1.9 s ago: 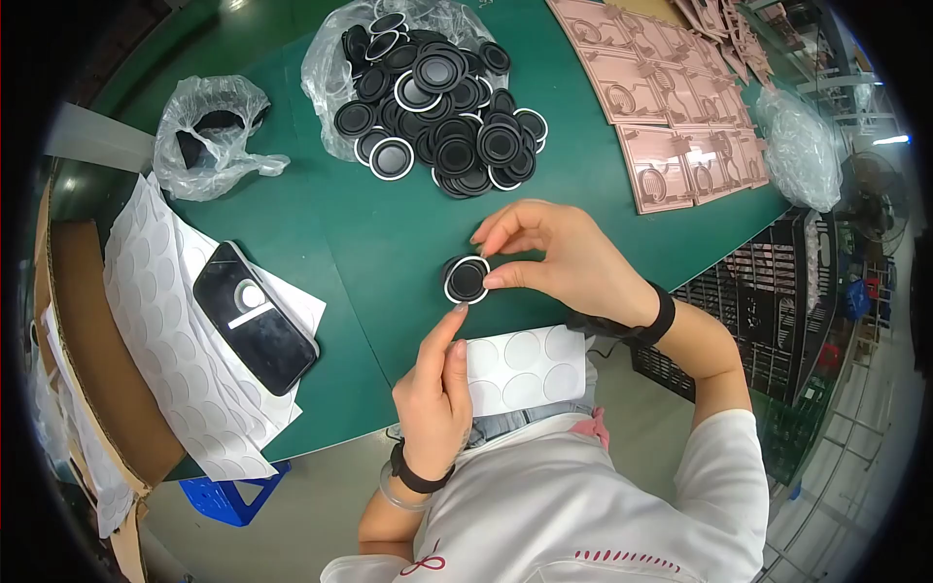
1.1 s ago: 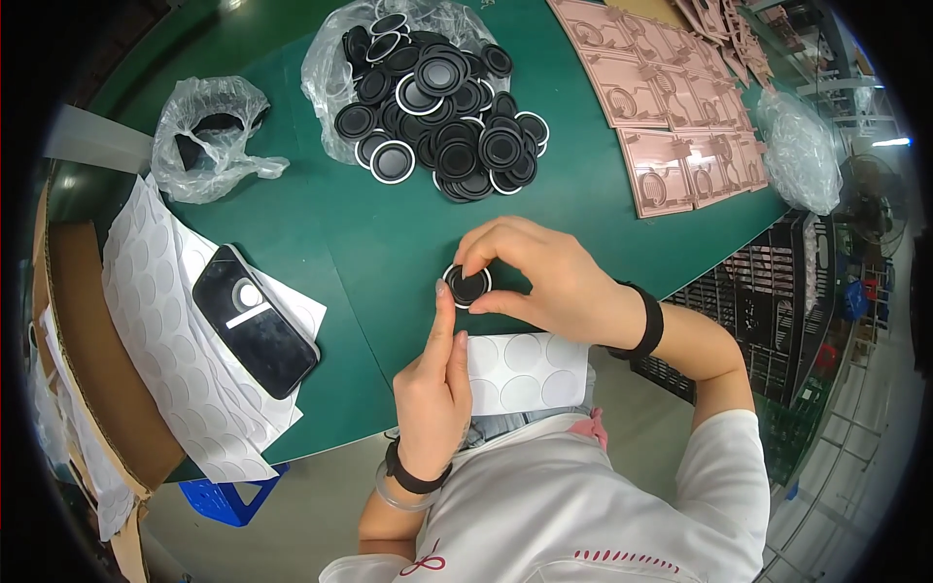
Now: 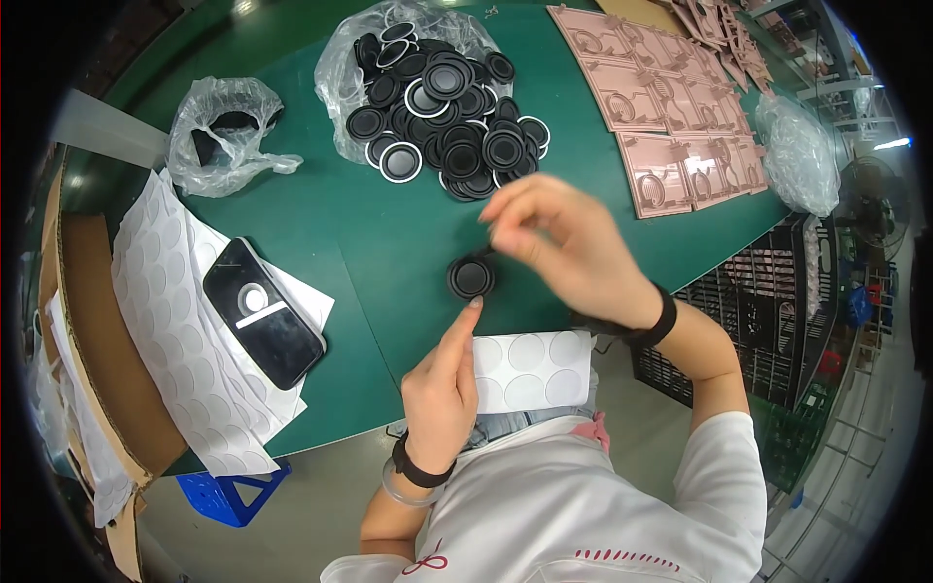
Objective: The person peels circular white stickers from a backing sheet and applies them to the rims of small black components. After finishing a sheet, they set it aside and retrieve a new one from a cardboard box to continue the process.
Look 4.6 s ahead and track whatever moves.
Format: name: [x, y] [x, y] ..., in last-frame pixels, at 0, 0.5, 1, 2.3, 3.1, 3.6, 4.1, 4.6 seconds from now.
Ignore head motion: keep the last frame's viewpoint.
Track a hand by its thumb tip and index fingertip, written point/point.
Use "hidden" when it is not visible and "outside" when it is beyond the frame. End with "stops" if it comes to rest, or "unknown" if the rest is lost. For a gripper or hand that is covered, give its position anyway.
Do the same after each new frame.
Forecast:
white sticker backing sheet: [529, 370] [516, 351] [513, 356] [515, 383] [511, 371] stops
left hand: [465, 337]/[470, 301] [449, 344]/[441, 315] [445, 342]/[436, 315] [479, 362]/[476, 360] [474, 356]/[466, 327] [474, 354]/[466, 310] [474, 355]/[466, 309] [475, 352]/[443, 289]
right hand: [496, 252]/[499, 243] [588, 244]/[594, 226] [562, 375]/[570, 343] [531, 351]/[526, 343] [495, 268]/[495, 264] [491, 266]/[492, 260] [494, 279]/[492, 242] [486, 296]/[477, 244]

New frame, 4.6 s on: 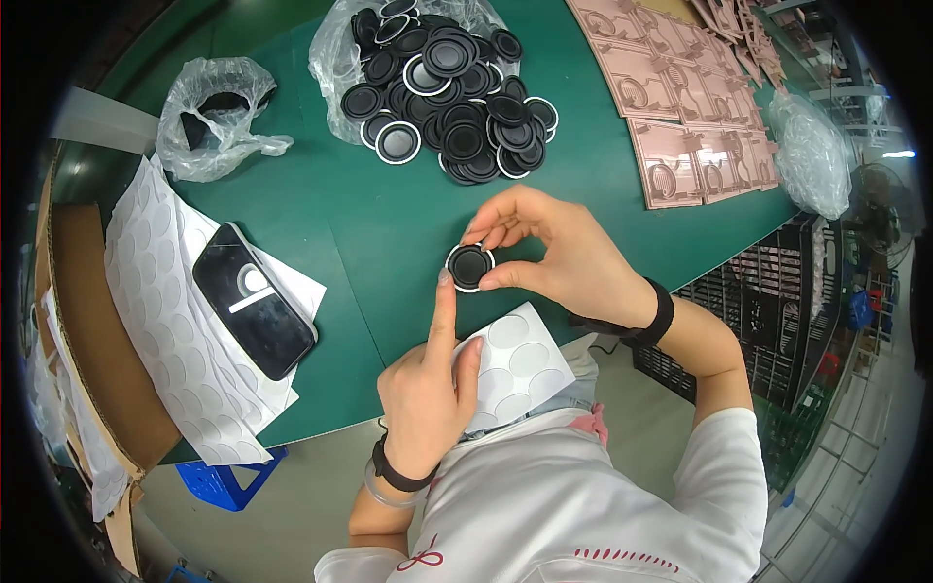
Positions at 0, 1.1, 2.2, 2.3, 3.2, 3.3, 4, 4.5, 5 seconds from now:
white sticker backing sheet: [516, 364] [515, 371] [500, 375] [498, 373] [488, 380] [487, 381] [474, 381] [510, 364] [511, 364]
left hand: [473, 344]/[440, 278] [473, 336]/[422, 284] [453, 348]/[434, 309] [451, 352]/[432, 318] [467, 359]/[453, 352] [467, 359]/[453, 349] [445, 345]/[445, 337] [468, 346]/[444, 312] [473, 344]/[448, 302]
right hand: [485, 287]/[477, 231] [492, 284]/[492, 265] [533, 117]/[543, 93] [503, 245]/[503, 207] [506, 361]/[505, 343] [506, 361]/[506, 345] [506, 363]/[502, 349] [505, 266]/[507, 253] [487, 267]/[488, 260]

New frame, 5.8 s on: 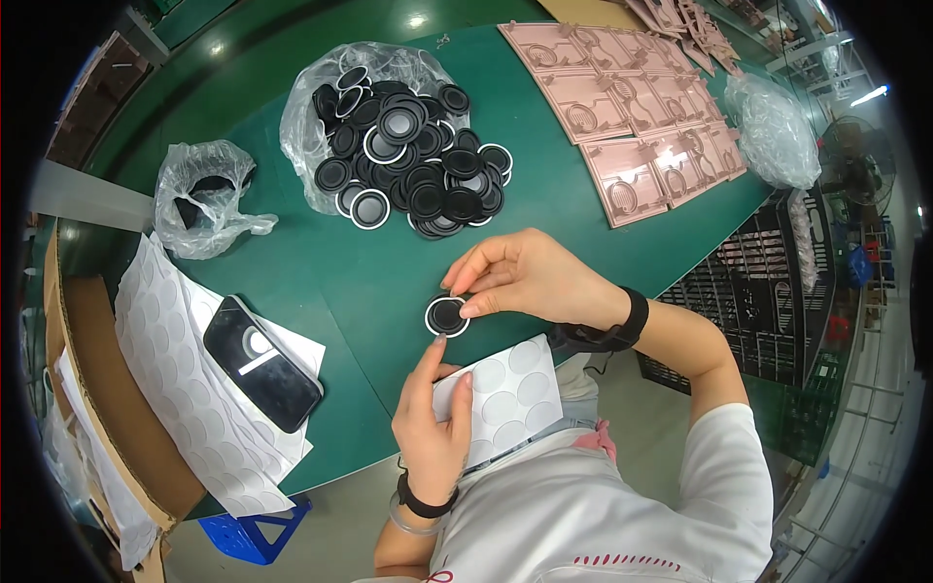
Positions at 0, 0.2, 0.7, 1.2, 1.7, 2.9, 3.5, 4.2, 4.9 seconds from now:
left hand: [463, 379]/[436, 339] [464, 379]/[439, 338] [466, 378]/[433, 333] [467, 373]/[426, 320] [468, 376]/[420, 330] [467, 386]/[429, 349] [471, 384]/[436, 349] [437, 381]/[422, 350] [445, 375]/[442, 342]
right hand: [466, 311]/[461, 294] [466, 319]/[456, 290] [465, 331]/[448, 292] [466, 337]/[442, 289] [473, 332]/[465, 311] [484, 374]/[473, 355] [484, 379]/[485, 371] [485, 324]/[486, 311] unknown

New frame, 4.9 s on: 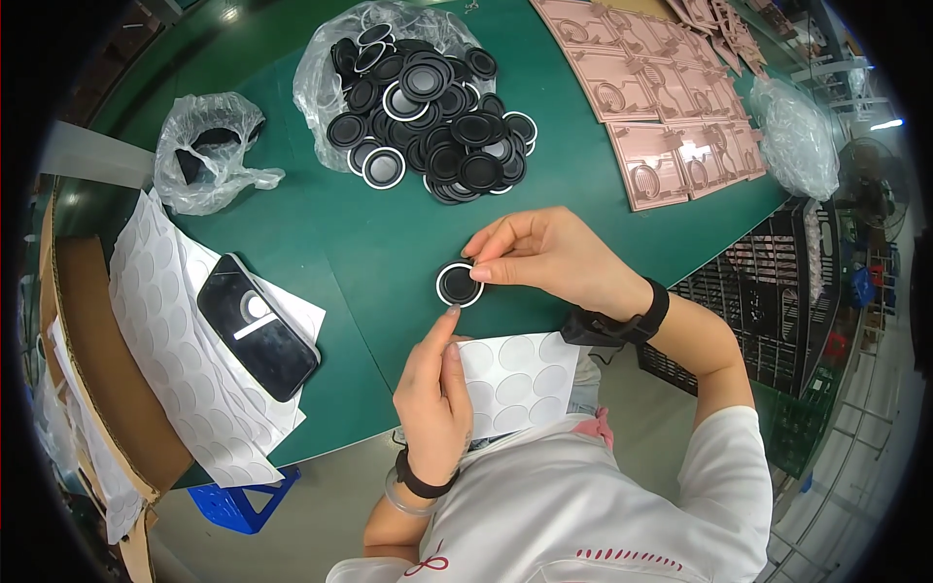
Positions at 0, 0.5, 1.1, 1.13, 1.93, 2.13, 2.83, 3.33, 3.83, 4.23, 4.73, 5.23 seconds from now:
white sticker backing sheet: [515, 383] [515, 384] [530, 404] [529, 404] [526, 400] [526, 401] [513, 384] [506, 375] [507, 371] [513, 368] [542, 389] [516, 377]
left hand: [449, 348]/[449, 313] [449, 347]/[449, 311] [452, 325]/[430, 276] [452, 324]/[428, 273] [458, 340]/[456, 317] [456, 343]/[459, 318] [428, 341]/[429, 316] [421, 329]/[422, 303] [411, 325]/[410, 299] [462, 366]/[444, 344] [512, 393]/[511, 381] [495, 368]/[487, 357]

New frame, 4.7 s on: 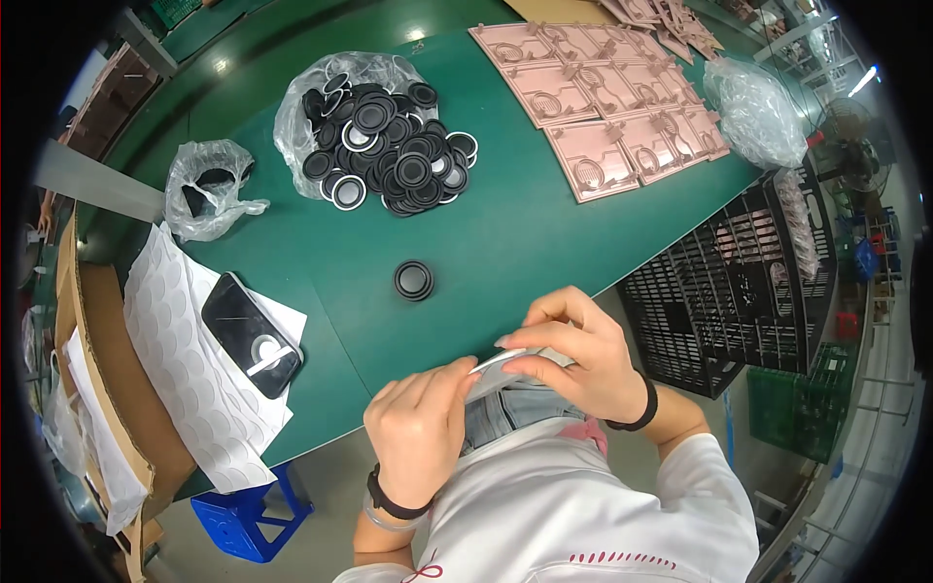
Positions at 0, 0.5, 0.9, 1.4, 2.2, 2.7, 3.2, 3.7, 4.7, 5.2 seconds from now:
white sticker backing sheet: [499, 372] [472, 361] [455, 360] [449, 363] [465, 363] [466, 361] [465, 361] [467, 359] [468, 360] [460, 360]
white ring sticker: hidden hidden hidden hidden [419, 284] [421, 284] [421, 282] [421, 284] [410, 266] hidden
left hand: [472, 379]/[467, 365] [453, 356]/[445, 346] [433, 344]/[428, 347] [428, 345]/[427, 348] [437, 362]/[429, 321] [436, 360]/[423, 308] [441, 359]/[421, 302] [435, 357]/[400, 293] [439, 353]/[423, 306] [435, 359]/[408, 322]
right hand: [512, 367]/[514, 345] [484, 345]/[479, 331] [483, 346]/[461, 330] [487, 368]/[462, 353] [433, 268]/[435, 267] [438, 271]/[435, 261] [441, 283]/[421, 233] [432, 301]/[412, 257] [432, 272]/[431, 260] [453, 292]/[439, 263]

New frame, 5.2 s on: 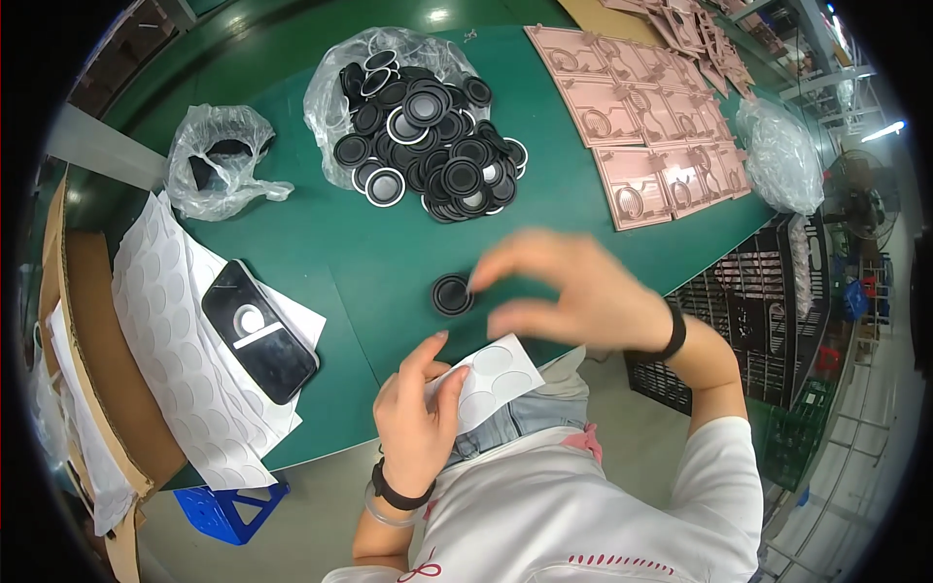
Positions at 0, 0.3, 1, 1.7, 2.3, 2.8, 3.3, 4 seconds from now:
white sticker backing sheet: [488, 379] [474, 368] [469, 381] [491, 373] stops
left hand: [461, 374]/[438, 335] [467, 373]/[419, 326] [463, 373]/[437, 359] [461, 363]/[436, 344] [464, 358]/[445, 321] [464, 356]/[447, 316] [463, 358]/[433, 301] [464, 358]/[432, 315]
right hand: [497, 314]/[486, 283] [508, 346]/[505, 323] [490, 361]/[488, 349] [486, 286]/[490, 279] [473, 285]/[474, 279] [479, 299]/[472, 276] [466, 318]/[449, 270] [475, 313]/[473, 297]

